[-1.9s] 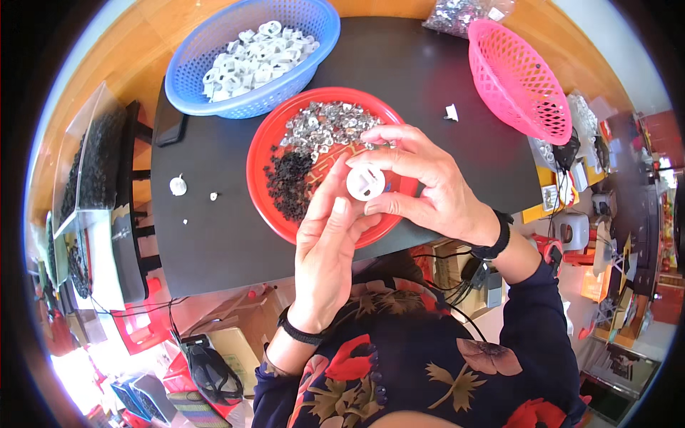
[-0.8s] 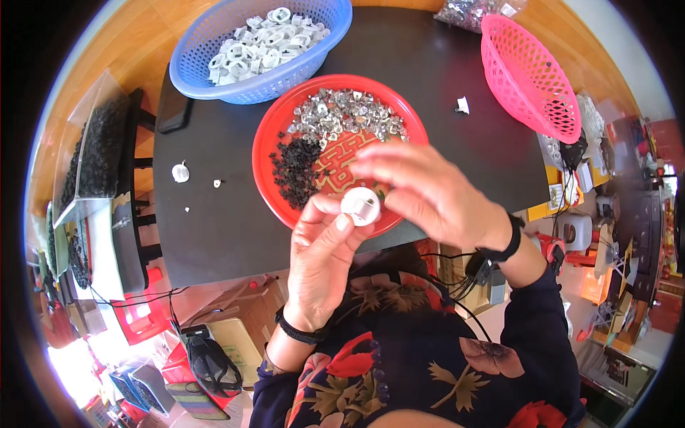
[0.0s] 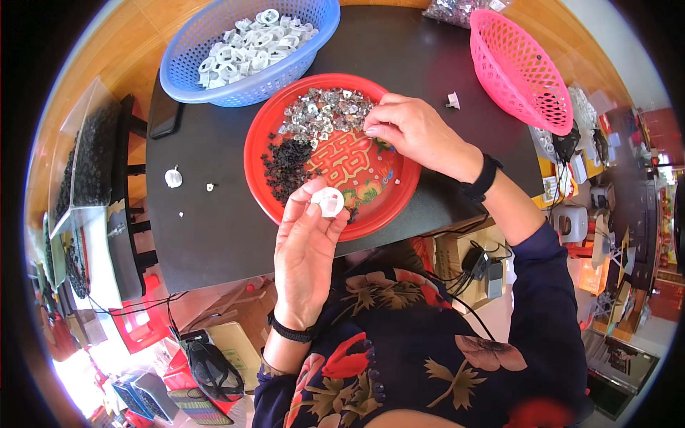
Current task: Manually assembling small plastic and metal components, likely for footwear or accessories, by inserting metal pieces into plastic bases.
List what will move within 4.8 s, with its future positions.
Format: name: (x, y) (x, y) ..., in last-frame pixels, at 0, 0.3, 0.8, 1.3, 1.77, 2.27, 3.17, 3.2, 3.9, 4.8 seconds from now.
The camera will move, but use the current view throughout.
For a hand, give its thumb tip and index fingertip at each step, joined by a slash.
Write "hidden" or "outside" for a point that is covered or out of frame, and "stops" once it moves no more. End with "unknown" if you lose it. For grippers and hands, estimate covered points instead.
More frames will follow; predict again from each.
white round plastic base: (327, 202) (329, 204) (327, 196) (330, 197) (333, 198) (337, 200) hidden hidden (330, 233) (345, 186)
small silver metal clip: hidden (362, 140) (351, 158) (349, 164) (349, 164) (357, 156) (348, 164) (348, 165) hidden (346, 186)
left hand: (310, 208)/(316, 180) (326, 185)/(337, 175) (350, 174)/(353, 179) (339, 180)/(338, 174) (338, 180)/(340, 180) (353, 178)/(343, 175) (336, 181)/(337, 176) (336, 182)/(336, 177) (341, 195)/(349, 206) (332, 193)/(334, 167)
right hand: (375, 132)/(373, 129) (369, 136)/(369, 139) (359, 152)/(355, 159) (356, 150)/(360, 159) (357, 161)/(366, 158) (365, 152)/(369, 169) (371, 160)/(365, 147) (371, 162)/(365, 150) (377, 191)/(368, 189) (374, 191)/(361, 187)

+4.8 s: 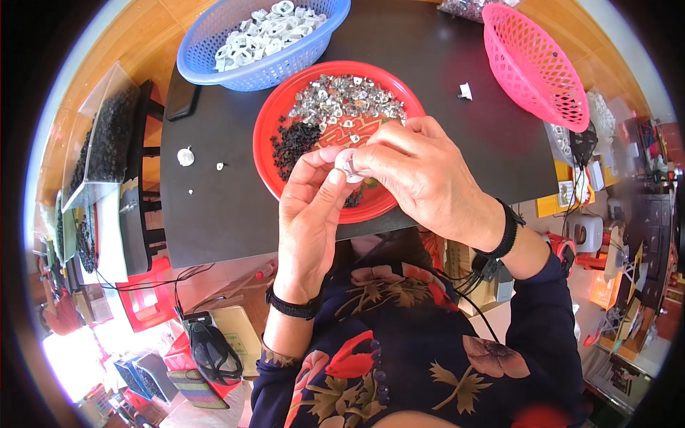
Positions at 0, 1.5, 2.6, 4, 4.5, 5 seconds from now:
white round plastic base: (349, 166) (338, 163) (323, 190) (340, 165) (338, 170) (334, 172)
small black plastic piece: hidden hidden (362, 177) (344, 170) (337, 176) hidden
left hand: (336, 172)/(340, 147) (324, 165)/(334, 137) (315, 172)/(320, 168) (322, 169)/(337, 140) (326, 177)/(337, 146) (328, 182)/(333, 151)
right hand: (378, 172)/(364, 167) (358, 160)/(354, 151) (370, 187)/(372, 176) (361, 181)/(369, 171) (351, 184)/(358, 178) (347, 188)/(350, 177)

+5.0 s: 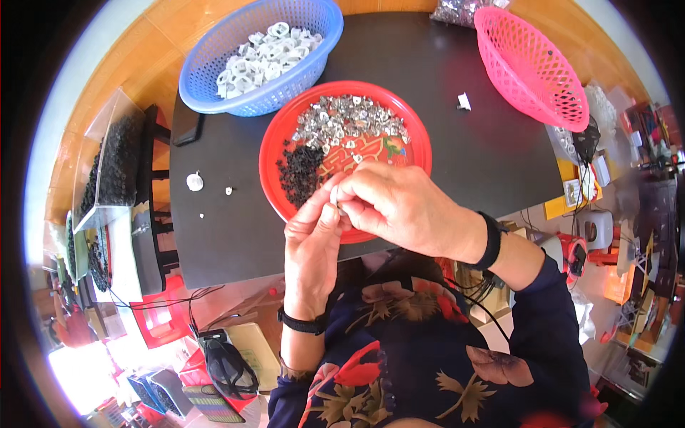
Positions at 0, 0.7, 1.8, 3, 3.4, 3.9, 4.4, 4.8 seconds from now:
white round plastic base: (336, 197) (324, 191) hidden hidden hidden hidden hidden hidden
white round plastic base: hidden hidden hidden (345, 187) (348, 195) (353, 194) (292, 189) (311, 191)
small silver metal clip: (358, 158) (358, 158) (358, 158) (358, 158) (358, 158) (358, 158) (358, 158) (344, 172)
left hand: (331, 207)/(335, 175) (319, 200)/(327, 169) (323, 204)/(329, 173) (333, 201)/(340, 174) (329, 202)/(344, 179) (336, 201)/(343, 175) (277, 204)/(274, 172) (289, 200)/(292, 173)
right hand: (349, 212)/(351, 201) (337, 204)/(341, 194) outside (369, 203)/(352, 175) (363, 209)/(351, 180) (366, 208)/(354, 180) (383, 161)/(383, 152) (362, 157)/(366, 154)

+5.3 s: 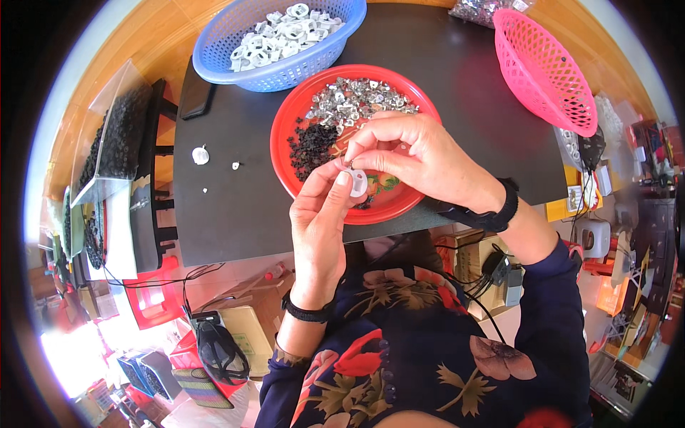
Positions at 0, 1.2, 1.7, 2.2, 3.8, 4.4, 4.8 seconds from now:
white round plastic base: (355, 182) (346, 173) (347, 174) (344, 172) (341, 163) (339, 164) (350, 168)
small silver metal clip: (347, 163) (345, 174) (348, 175) (350, 172) (344, 163) (334, 163) (328, 163)
left hand: (338, 175)/(347, 164) (329, 176)/(342, 151) (327, 175)/(337, 146) (333, 177)/(333, 153) (327, 174)/(328, 149) (332, 181)/(326, 157) (335, 181)/(337, 156)
right hand: (360, 159)/(355, 156) (366, 179)/(363, 172) (358, 169)/(367, 166) (360, 171)/(363, 169) (356, 170)/(359, 165) (352, 177)/(360, 167) (350, 168)/(354, 164)

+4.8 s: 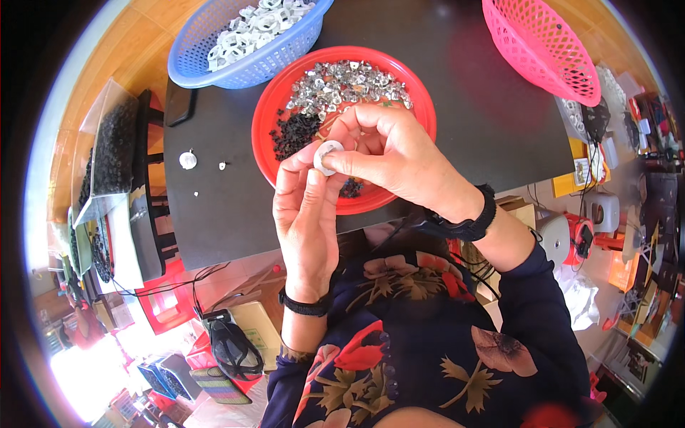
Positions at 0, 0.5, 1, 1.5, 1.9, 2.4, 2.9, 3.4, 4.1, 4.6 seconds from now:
white round plastic base: (327, 157) (294, 155) (311, 182) (333, 178) (334, 190) (323, 205) (332, 175) (330, 174) (341, 158) hidden
small silver metal clip: (302, 155) (295, 156) (311, 181) hidden hidden hidden (330, 178) hidden hidden hidden
small black plastic piece: hidden hidden hidden (337, 141) (333, 160) (342, 189) (339, 178) (330, 181) hidden hidden
left hand: (313, 173)/(313, 146) (274, 171)/(276, 144) (288, 174)/(294, 165) (320, 162)/(324, 149) (327, 167)/(336, 171) (335, 189)/(339, 191) (304, 171)/(333, 144) (310, 173)/(327, 150) (338, 167)/(344, 147) (310, 170)/(318, 155)
right hand: (325, 158)/(332, 153) (364, 165)/(363, 154) (358, 171)/(359, 160) (348, 143)/(339, 145) (355, 167)/(345, 153) (360, 185)/(360, 175) (363, 182)/(369, 173) (353, 188)/(347, 171) (360, 175)/(353, 158) (348, 190)/(337, 168)

